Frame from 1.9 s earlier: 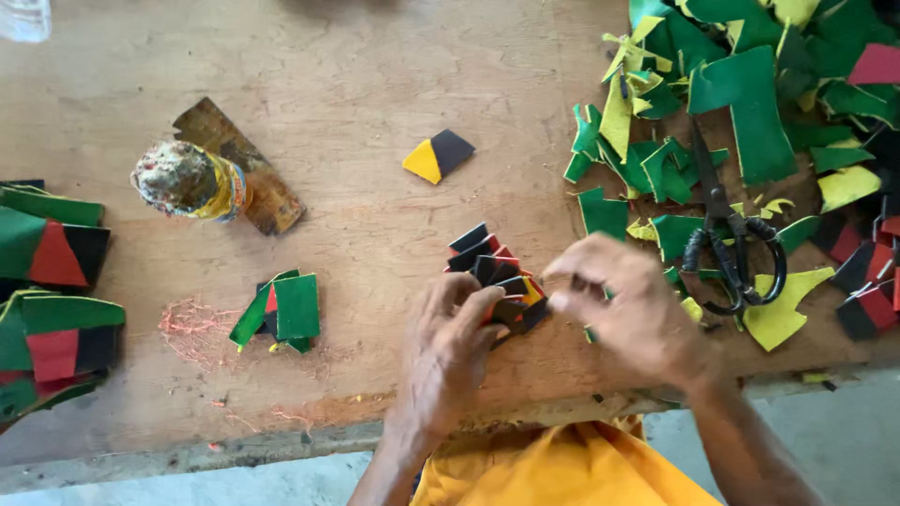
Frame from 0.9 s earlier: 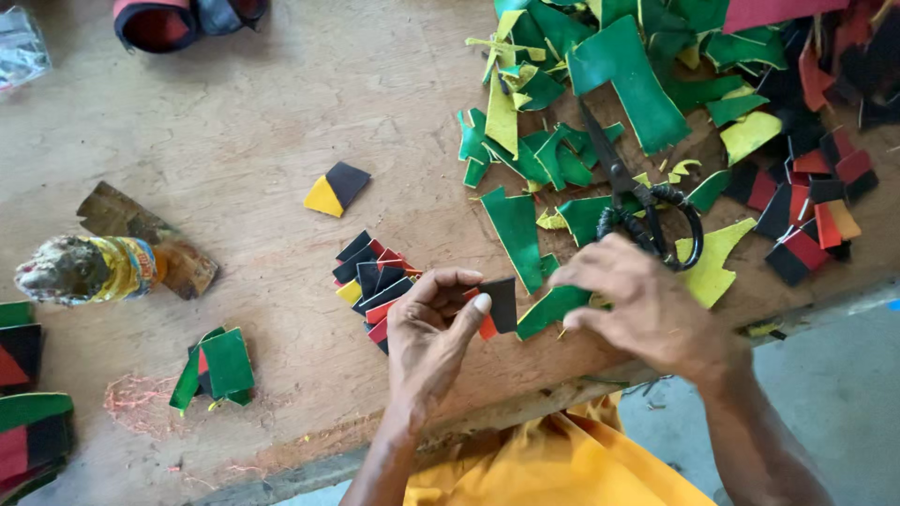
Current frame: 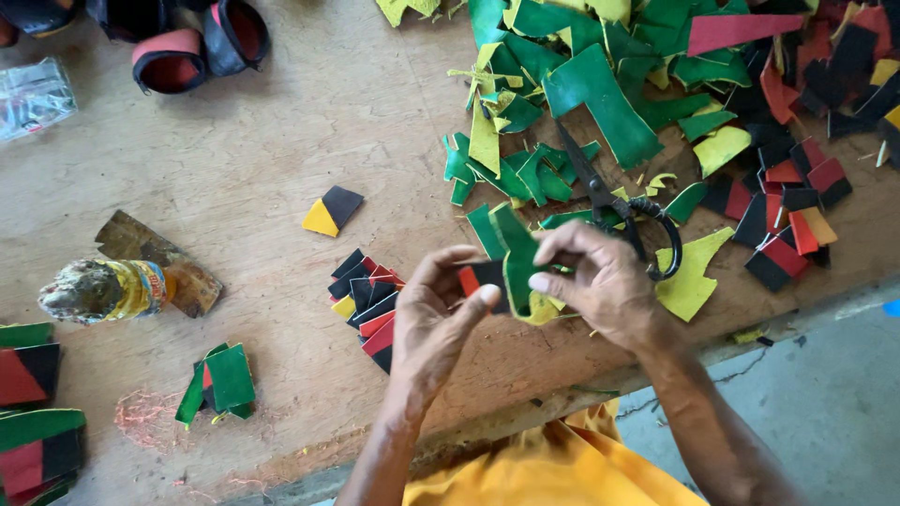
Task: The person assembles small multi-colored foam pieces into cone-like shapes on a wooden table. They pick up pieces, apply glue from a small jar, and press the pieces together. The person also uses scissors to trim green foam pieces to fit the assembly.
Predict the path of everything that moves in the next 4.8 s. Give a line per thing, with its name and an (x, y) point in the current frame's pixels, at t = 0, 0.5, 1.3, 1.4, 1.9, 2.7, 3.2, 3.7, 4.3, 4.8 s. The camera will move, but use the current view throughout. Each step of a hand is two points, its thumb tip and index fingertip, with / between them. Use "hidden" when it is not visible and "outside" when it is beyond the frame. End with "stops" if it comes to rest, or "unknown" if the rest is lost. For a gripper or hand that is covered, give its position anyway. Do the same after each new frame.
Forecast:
black foam piece with orange-red stripe: (481, 282) (470, 300) (478, 300) (484, 311) (475, 293) (470, 279) (472, 272) (457, 259) (456, 247) (453, 245)
bent green foam scrap: (517, 261) (478, 253) (504, 257) (515, 270) (506, 261) (494, 249) (494, 249) (494, 249) (494, 249) hidden
long tapered green foam scrap: (485, 229) (485, 229) (485, 229) (485, 229) (485, 229) (566, 221) (536, 213) stops
green foam strip with yellow back: (484, 139) (484, 139) (484, 139) (484, 139) (484, 139) (484, 139) (484, 139) (513, 162) (499, 239) (499, 253)
left hand: (492, 294)/(475, 254) (477, 269)/(467, 258) (499, 299)/(487, 277) (507, 304)/(496, 280) (504, 292)/(491, 275) (499, 276)/(482, 254) (498, 280)/(476, 244) (467, 261)/(463, 231) (464, 248)/(454, 220) (480, 243)/(467, 215)
right hand: (533, 285)/(541, 249) (492, 320)/(510, 271) (512, 349)/(517, 307) (512, 349)/(519, 316) (559, 273)/(566, 245) (552, 219)/(560, 203) (511, 185)/(508, 142) (548, 204)/(549, 168) (528, 278)/(525, 261) (535, 244)/(514, 240)

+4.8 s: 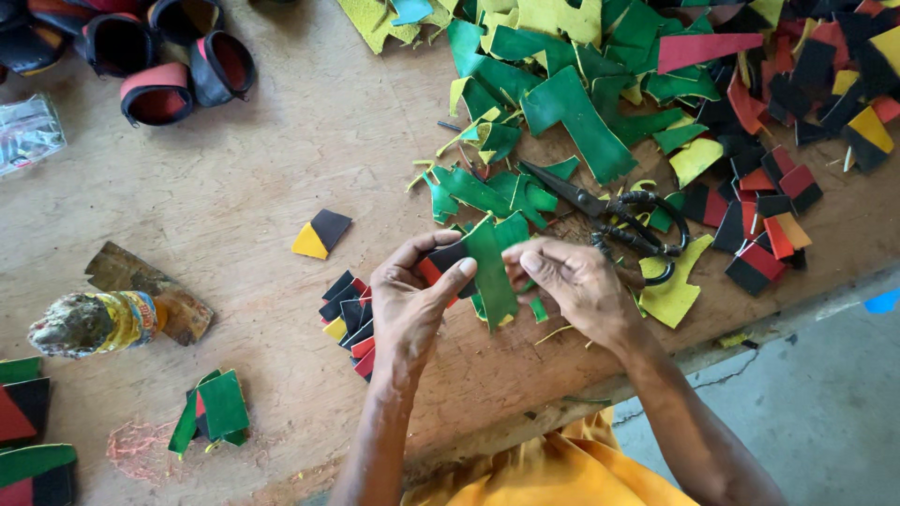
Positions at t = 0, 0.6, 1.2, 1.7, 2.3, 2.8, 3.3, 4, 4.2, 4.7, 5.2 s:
black foam piece with orange-red stripe: (444, 268) (454, 274) (433, 268) (454, 282) (452, 285) (453, 286) (455, 284) (452, 279) (447, 272) (441, 266) (400, 242)
green foam strip with yellow back: (491, 273) (496, 279) (478, 269) (486, 243) (482, 247) (482, 247) (485, 243) (487, 239) (483, 244) (489, 250) (447, 229)
black scissors: (605, 215) (605, 215) (605, 215) (605, 215) (605, 215) (605, 215) (605, 215) (605, 215) (605, 215) (596, 215) (614, 327)
left hand: (470, 265)/(457, 238) (470, 267)/(464, 244) (459, 259)/(447, 239) (472, 278)/(463, 252) (475, 282)/(465, 258) (477, 280)/(470, 261) (477, 280)/(463, 258) (475, 271)/(468, 253) (471, 269)/(464, 252) (471, 275)/(471, 243) (426, 252)/(432, 220)
right hand: (525, 263)/(505, 259) (498, 264)/(493, 246) (493, 284)/(487, 261) (500, 258)/(489, 240) (503, 255)/(489, 241) (500, 266)/(495, 243) (501, 263)/(499, 241) (501, 260)/(500, 239) (546, 260)/(544, 236) (617, 240)/(628, 204) (595, 353)/(617, 326)

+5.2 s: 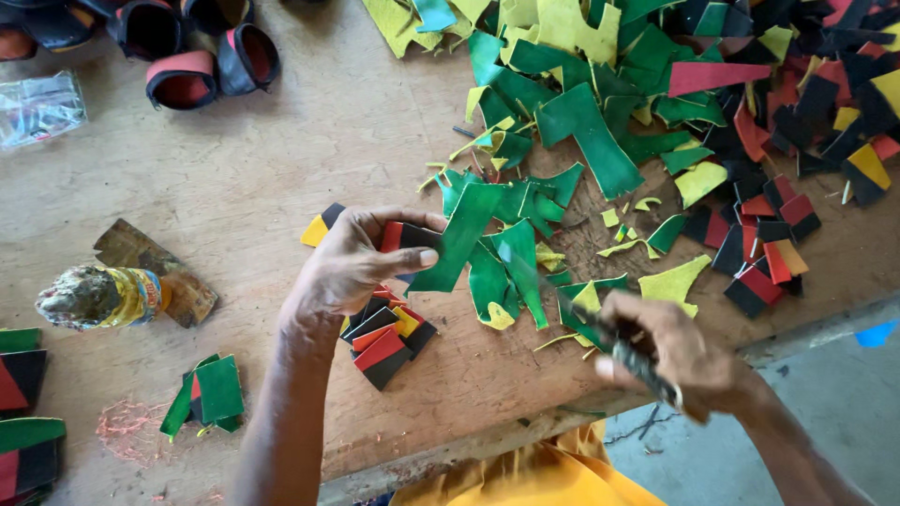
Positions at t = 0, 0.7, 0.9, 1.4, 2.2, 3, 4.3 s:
black foam piece with orange-red stripe: (409, 247) (449, 265) (449, 264) (453, 269) (457, 288) (423, 321) (220, 408)
green foam strip with yellow back: (457, 238) (498, 273) (499, 274) (481, 300) (500, 290) (473, 294) (250, 390)
black scissors: (612, 342) (583, 333) (583, 334) (583, 344) (606, 227) stops
left hand: (434, 259)/(442, 229) (473, 286)/(473, 270) (473, 287)/(474, 268) (476, 295)/(483, 268) (482, 288)/(471, 269) (411, 309)/(419, 289) (331, 400)/(321, 383)
right hand: (591, 367)/(613, 343) (570, 370)/(592, 334) (569, 373)/(589, 337) (575, 362)/(599, 351) (522, 294)/(521, 254) (461, 311)/(440, 290) (421, 344)/(411, 332)

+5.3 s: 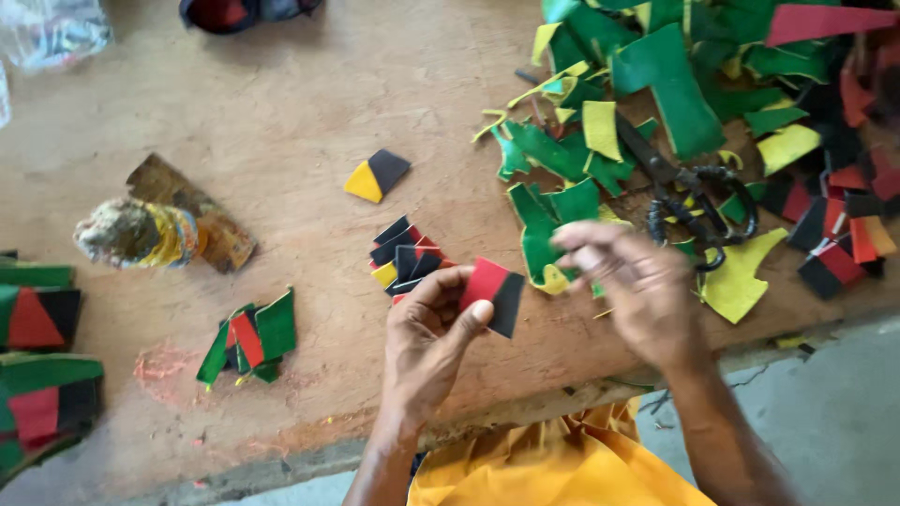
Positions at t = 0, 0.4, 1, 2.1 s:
red and black foam square: (492, 295) (540, 281) (540, 290) (542, 294)
left hand: (489, 308)/(482, 276) (529, 293)/(528, 276) (533, 300)/(532, 278) (525, 285)/(539, 284)
right hand: (583, 256)/(568, 239) (547, 307)/(548, 280) (559, 304)/(543, 287) (572, 295)/(566, 289)

